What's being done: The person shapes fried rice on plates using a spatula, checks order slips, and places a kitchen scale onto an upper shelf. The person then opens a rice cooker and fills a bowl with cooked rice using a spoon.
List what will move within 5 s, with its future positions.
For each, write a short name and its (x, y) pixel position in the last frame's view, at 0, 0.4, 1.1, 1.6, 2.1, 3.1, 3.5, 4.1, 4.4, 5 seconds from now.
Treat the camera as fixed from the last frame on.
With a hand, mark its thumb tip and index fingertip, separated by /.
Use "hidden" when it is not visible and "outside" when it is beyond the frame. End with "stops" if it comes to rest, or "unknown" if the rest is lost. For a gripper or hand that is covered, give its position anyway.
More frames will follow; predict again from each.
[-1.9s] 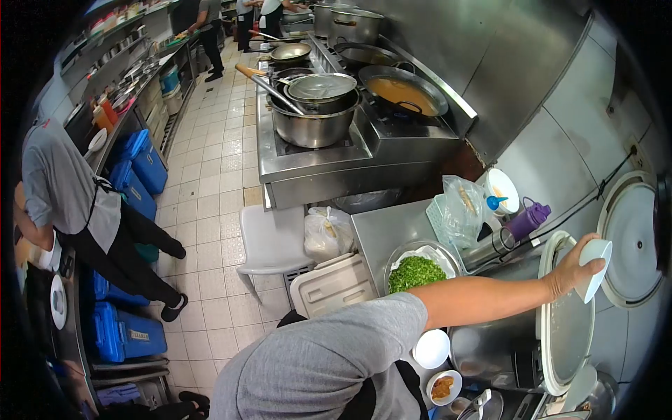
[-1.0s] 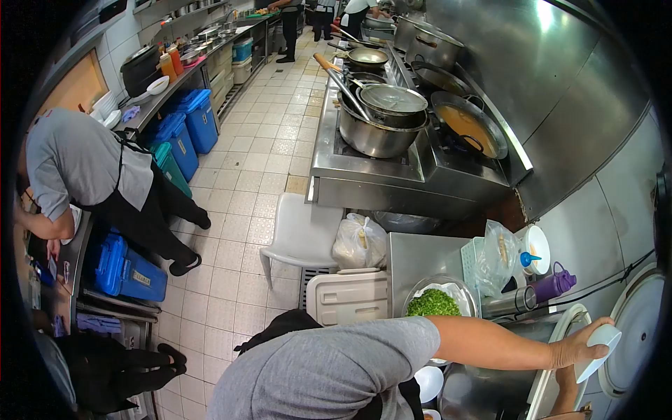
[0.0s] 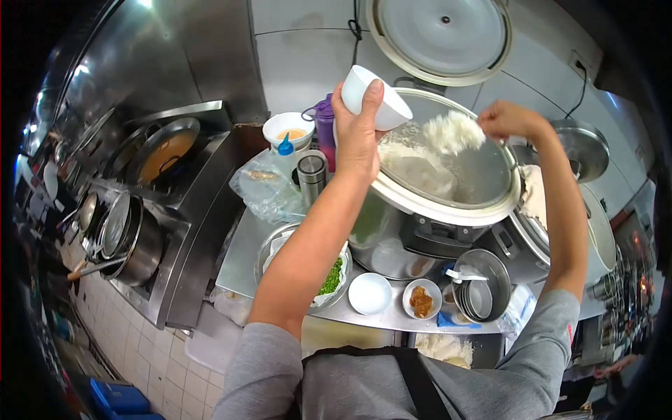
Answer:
white rice bowl: (376, 100) (386, 103) (379, 97) (383, 100) (390, 108) (387, 96) (392, 104) (402, 106) stops
white rice paddle: (458, 131) (433, 76) (446, 127) (451, 157) (419, 98) (440, 90) (447, 88) (433, 73) (429, 96) (433, 71)
left hand: (376, 85)/(354, 83) (375, 79)/(378, 90) (369, 80)/(367, 79) (377, 81)/(362, 79) (393, 83)/(378, 91) (375, 79)/(355, 83) (375, 78)/(376, 87) (388, 82)/(386, 88) (394, 83)/(386, 91) (376, 76)/(395, 91)
right hand: (481, 131)/(485, 138) (455, 80)/(456, 83) (427, 180)/(430, 181) (477, 156)/(483, 162) (437, 119)/(432, 111) (456, 168)/(450, 165) (472, 101)/(474, 109) (476, 103)/(448, 76) (476, 126)/(445, 100) (484, 117)/(453, 90)

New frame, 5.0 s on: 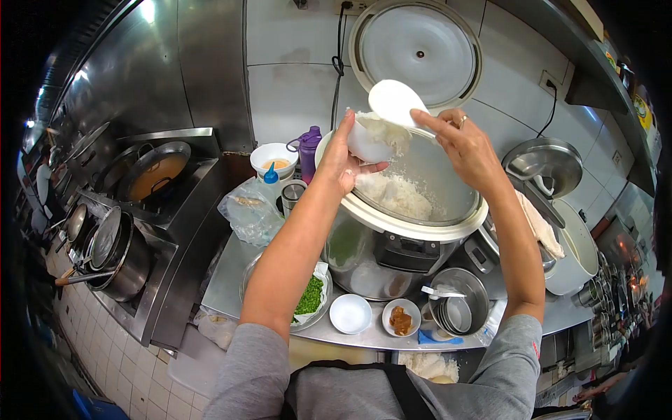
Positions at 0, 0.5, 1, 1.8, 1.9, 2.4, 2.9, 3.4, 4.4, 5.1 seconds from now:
white rice bowl: (376, 139) (372, 138) (367, 129) (379, 144) (379, 140) (377, 140) (371, 137) (371, 138) (356, 127) (220, 257)
white rice paddle: (399, 104) (391, 127) (417, 120) (392, 120) (410, 115) (398, 118) (393, 117) (389, 122) (387, 169) (502, 213)
left hand: (351, 110)/(368, 123) (352, 112)/(371, 120) (348, 118)/(354, 112) (361, 117)/(376, 123) (360, 116)/(375, 122) (360, 117)/(372, 120) (346, 110)/(368, 120) (340, 109)/(373, 120) (335, 117)/(341, 110) (193, 266)/(212, 241)
right hand: (445, 141)/(416, 120) (434, 154)/(410, 131) (422, 163)/(417, 135) (435, 153)/(421, 127) (440, 153)/(426, 126) (453, 143)/(418, 122) (444, 141)/(410, 123) (439, 141)/(406, 128) (439, 195)/(416, 168) (491, 247)/(488, 228)

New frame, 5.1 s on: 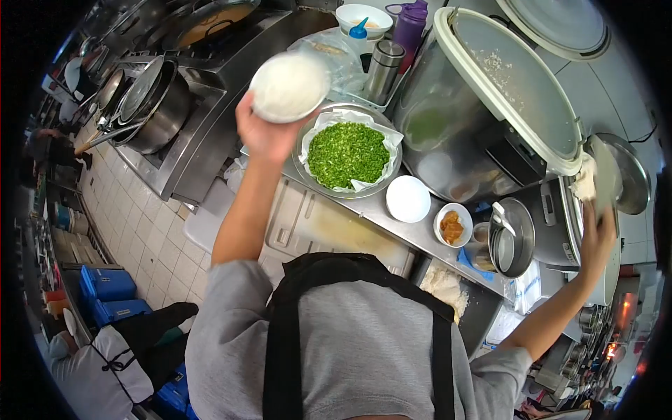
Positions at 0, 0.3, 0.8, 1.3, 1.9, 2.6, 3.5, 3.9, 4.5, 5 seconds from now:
white rice bowl: (289, 87) (262, 139) (276, 125) stops
white rice bowl: (407, 198) (407, 198) (409, 209) (398, 157) (525, 27) (526, 19) (500, 22) (513, 34) (507, 14) (502, 13)
white rice paddle: (604, 178) (433, 224) (421, 215) (549, 263) hidden hidden (552, 69) (545, 74) (535, 81) (526, 88)
left hand: (250, 91)/(282, 69) (243, 138)/(257, 131) (251, 141)/(257, 134) (343, 147)/(393, 138) (543, 39)/(494, 0) (542, 35)/outside (530, 23)/(488, 2) (523, 16)/(493, 14) outside outside
right hand: (583, 203)/(586, 183) (418, 238)/(417, 223) (404, 236)/(410, 228) (501, 240)/(497, 209) (502, 67)/(503, 65) (477, 91)/(473, 88) (570, 85)/(577, 97) (562, 34)/(567, 30) (482, 82)/(484, 79) (543, 102)/(544, 108)

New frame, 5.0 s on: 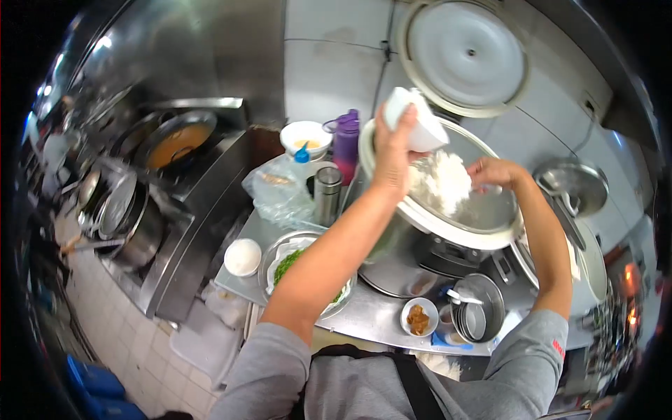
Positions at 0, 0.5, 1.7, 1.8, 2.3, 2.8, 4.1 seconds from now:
white rice bowl: (416, 121) (425, 133) (439, 139) (442, 138) (436, 133) (425, 127) (434, 134)
white rice paddle: (453, 178) hidden (458, 115) (455, 119) (471, 137) (460, 109) (458, 135)
left hand: (410, 107)/(400, 102) (433, 115)/(413, 116) (419, 105)/(433, 116) (420, 107)/(433, 115) (409, 108)/(429, 111) (411, 114)/(414, 106) (415, 112)/(424, 112)
right hand: (471, 185)/(473, 190) (463, 151)/(463, 144) (496, 155)/(473, 129) (496, 155)/(472, 130) (484, 166)/(478, 129) (474, 159)/(469, 135) (477, 173)/(469, 141)

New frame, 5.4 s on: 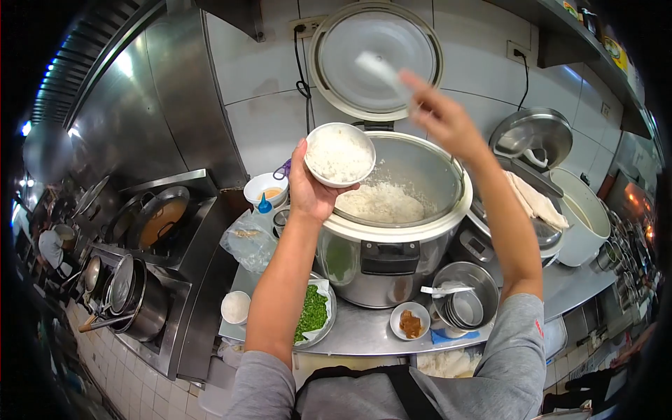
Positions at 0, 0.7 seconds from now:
white rice bowl: (339, 155) (347, 170)
right hand: (416, 114)/(403, 82) (436, 63)/(444, 68)

